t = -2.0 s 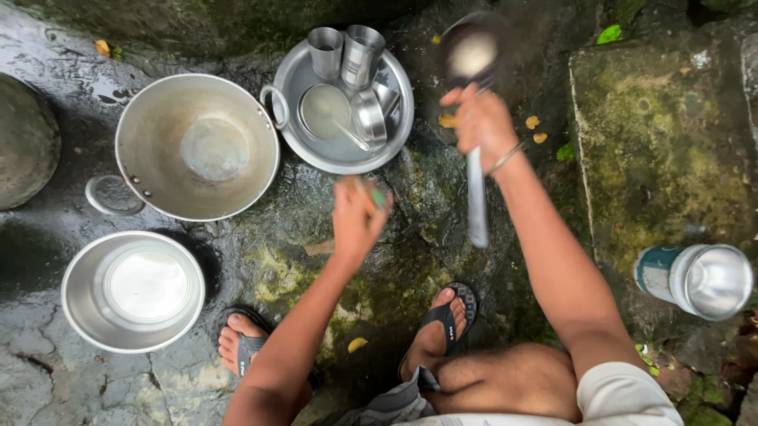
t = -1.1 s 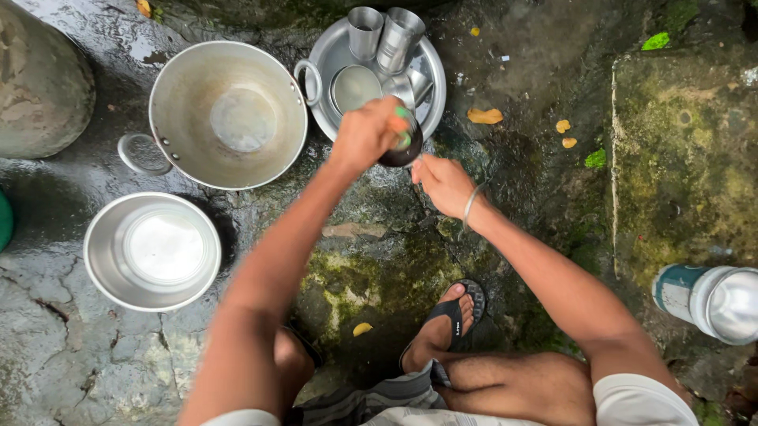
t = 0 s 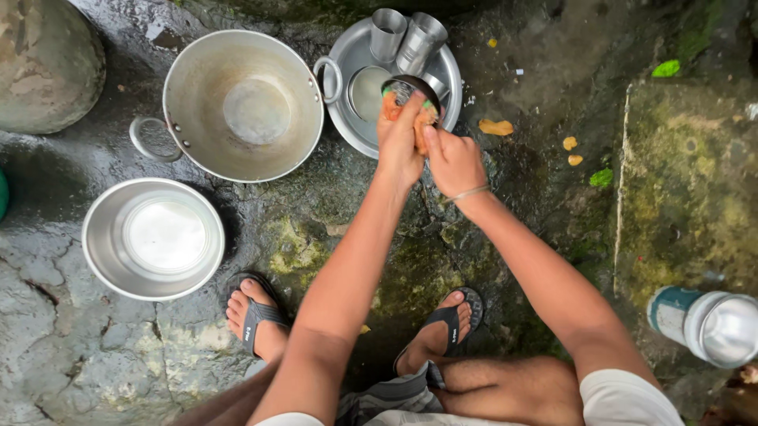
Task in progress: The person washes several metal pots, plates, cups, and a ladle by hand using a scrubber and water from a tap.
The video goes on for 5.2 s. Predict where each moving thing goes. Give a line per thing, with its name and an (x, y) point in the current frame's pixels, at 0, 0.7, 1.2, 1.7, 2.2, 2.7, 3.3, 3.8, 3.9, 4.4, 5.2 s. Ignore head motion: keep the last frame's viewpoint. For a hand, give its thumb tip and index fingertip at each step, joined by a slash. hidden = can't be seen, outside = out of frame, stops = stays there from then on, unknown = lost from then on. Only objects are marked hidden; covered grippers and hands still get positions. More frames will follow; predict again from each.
long-handled steel ladle: (426, 124) (494, 118) (471, 122) (308, 185) (160, 291) (143, 281) (174, 249) stops
orange and green scrubber with steel wool: (409, 116) (411, 182) (442, 153) (234, 256) (186, 375) (146, 354) (399, 147) (408, 133) (401, 130) (367, 121) (405, 120)
steel spoon: (398, 125) (398, 125) (398, 125) (391, 118) (385, 113) (379, 108) (416, 152) (426, 148) (426, 142) (425, 144) (433, 128)
left hand: (419, 91)/(405, 91) (422, 182)/(424, 149) (450, 112)/(459, 128) (252, 231)/(256, 241) (174, 361)/(163, 369) (141, 356)/(132, 355) (408, 164)/(415, 137) (416, 138)/(408, 125) (417, 164)/(420, 152) (365, 130)/(370, 112) (410, 120)/(405, 105)
right hand: (429, 127)/(432, 142) (582, 52)/(575, 55) (523, 76)/(505, 84) (405, 135)/(385, 128) (373, 137)/(371, 113) (400, 124)/(397, 127) (420, 163)/(414, 174) (429, 166)/(425, 170) (433, 163)/(425, 165) (432, 162)/(428, 169) (439, 144)/(436, 150)

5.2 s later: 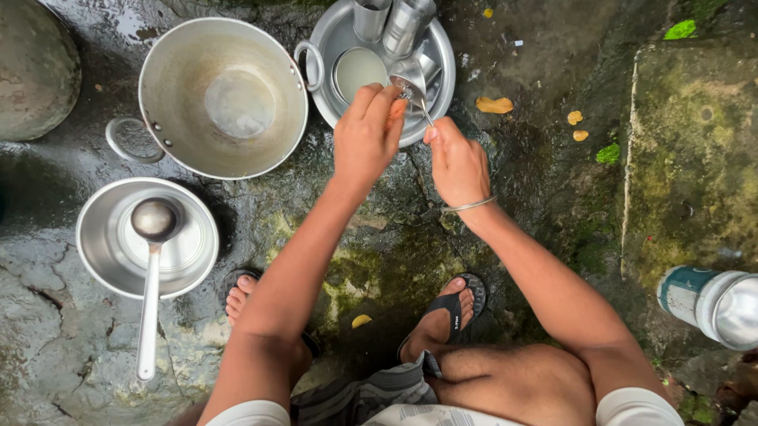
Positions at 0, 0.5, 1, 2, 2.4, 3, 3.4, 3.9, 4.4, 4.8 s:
orange and green scrubber with steel wool: (397, 106) (384, 132) (411, 120) (417, 122) (429, 135) (424, 134) (404, 127) (409, 136) (413, 145) (386, 124)
steel spoon: (426, 116) (424, 110) (427, 117) (447, 132) (439, 150) (438, 149) (432, 150) stops
left hand: (402, 106)/(396, 90) (394, 128)/(387, 106) (421, 101)/(416, 86) (429, 136)/(426, 117) (436, 141)/(434, 126) (432, 152)/(433, 138) (417, 147)/(414, 133) (409, 156)/(417, 150) (414, 175)/(420, 169) (400, 152)/(413, 144)
right hand: (435, 130)/(432, 137) (432, 126)/(423, 144) (431, 136)/(426, 107) (455, 126)/(453, 157) (442, 144)/(426, 116) (469, 115)/(419, 125) (466, 122)/(413, 128) (463, 124)/(408, 134) (461, 120)/(411, 134) (458, 127)/(410, 134)

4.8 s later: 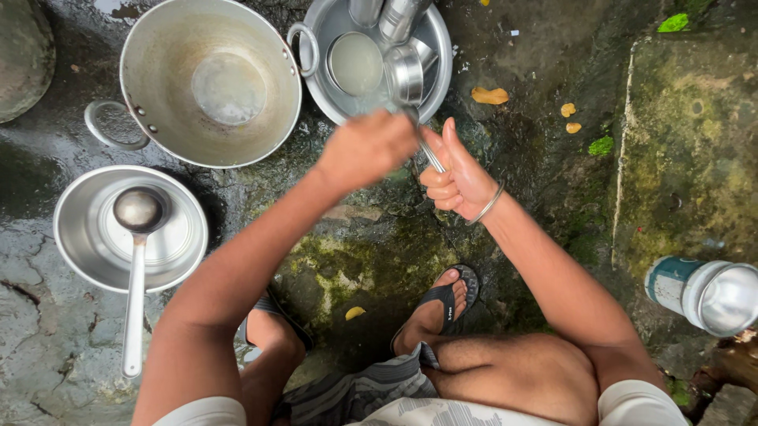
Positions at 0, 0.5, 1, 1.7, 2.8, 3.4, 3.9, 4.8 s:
orange and green scrubber with steel wool: (382, 116) (344, 85) (377, 115) (453, 111) (411, 132) (367, 162) (363, 168) (216, 224)
steel spoon: (426, 148) (423, 135) (431, 159) (440, 186) (418, 181) (431, 217) (400, 197) (231, 186)
left hand: (395, 145)/(409, 137) (358, 62)/(351, 51) (432, 145)/(421, 140) (472, 134)/(471, 121) (414, 99)/(418, 104) (337, 136)/(360, 134) (376, 151)/(374, 154) (230, 211)/(234, 196)
right hand: (454, 120)/(406, 127) (431, 145)/(403, 125) (427, 146)/(411, 129) (453, 125)/(430, 146) (404, 156)/(404, 159) (429, 199)/(419, 202) (389, 163)/(385, 151) (209, 155)/(209, 155)

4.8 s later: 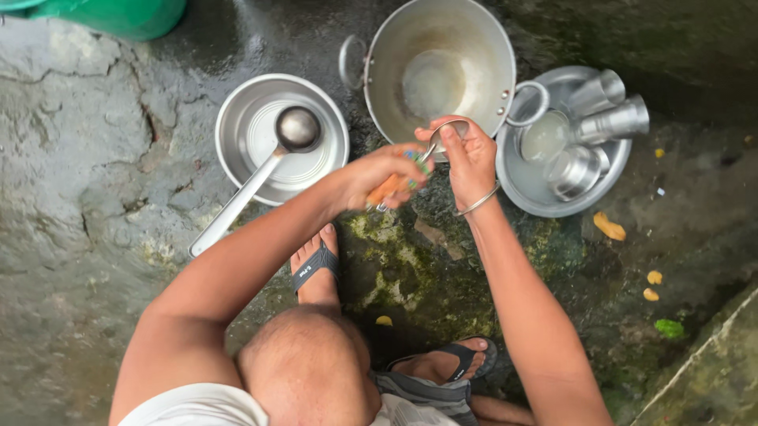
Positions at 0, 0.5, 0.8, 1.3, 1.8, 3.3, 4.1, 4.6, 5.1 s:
orange and green scrubber with steel wool: (399, 178) (277, 213) (263, 197) (303, 155) (336, 163) (614, 286) outside outside outside
steel spoon: (424, 156) (325, 172) (304, 170) (358, 147) stops
small steel bowl: (546, 136) (546, 136) (546, 136) (578, 154) (562, 143) (521, 286) stops
left hand: (422, 177)/(428, 167) (295, 209)/(297, 197) (277, 203)/(270, 197) (318, 167)/(307, 141) (351, 173)/(351, 144) (634, 283)/(639, 272) outside outside outside
right hand: (444, 127)/(436, 124) (364, 154)/(357, 148) (472, 147)/(475, 152) (545, 155)/(546, 160) (598, 156)/(587, 154) outside outside outside outside

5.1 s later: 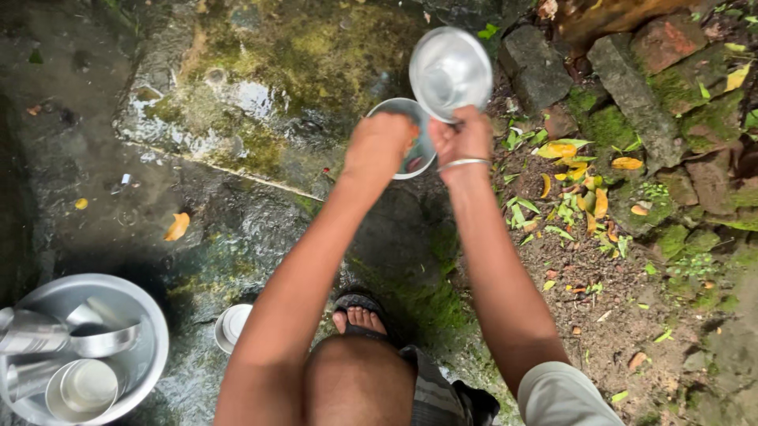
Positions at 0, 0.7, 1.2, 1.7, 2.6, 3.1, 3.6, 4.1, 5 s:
orange and green scrubber with steel wool: (410, 137) (155, 313) (173, 399) (138, 329) (117, 343) (153, 294) (135, 332) (149, 322) (163, 331)
small steel bowl: (236, 328) (236, 328) (249, 326) (222, 303) (203, 294) (217, 297) (240, 272) (215, 269) (220, 289)
shiny wide-rimmed steel bowl: (451, 75) (313, 195) stops
left hand: (400, 141)/(406, 131) (129, 329)/(132, 288) (169, 396)/(158, 388) (153, 329)/(143, 323) (124, 336)/(118, 333) (162, 295)/(158, 284) (147, 329)/(131, 325) (162, 317)/(143, 316) (149, 333)/(151, 324)
right hand: (460, 107)/(457, 100) (410, 161)/(424, 147) (263, 339)/(264, 343) (229, 316)/(230, 315) (210, 294)/(190, 297) (210, 292)/(199, 292) (215, 252)/(200, 271) (206, 251)/(185, 273) (203, 277)/(182, 296)

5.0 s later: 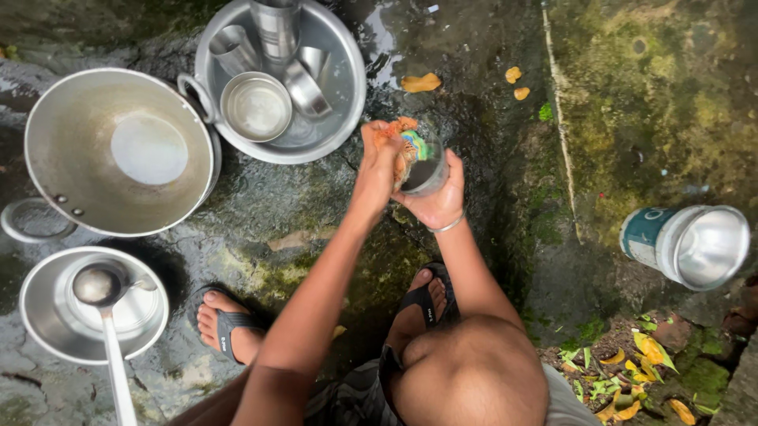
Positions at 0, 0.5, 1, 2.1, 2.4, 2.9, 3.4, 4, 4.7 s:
orange and green scrubber with steel wool: (403, 148) (420, 154) (436, 160) (427, 151) (432, 133) (445, 201) (437, 186) (428, 168) (454, 168)
small steel bowl: (418, 162) (426, 184) (443, 154) (438, 150) (438, 126) (426, 165) (444, 169) (442, 172) (441, 148)
left hand: (401, 138)/(399, 132) (426, 178)/(438, 168) (429, 174)/(433, 166) (425, 159)/(427, 138) (443, 142)/(445, 121) (446, 205)/(448, 188) (454, 202)/(465, 195) (440, 175)/(441, 162) (452, 177)/(448, 163)
right hand: (449, 149)/(411, 137) (457, 158)/(416, 146) (479, 145)/(430, 133) (458, 142)/(444, 119) (463, 126)/(457, 98) (455, 142)/(433, 130) (482, 166)/(461, 142) (449, 163)/(451, 130) (480, 129)/(443, 120)

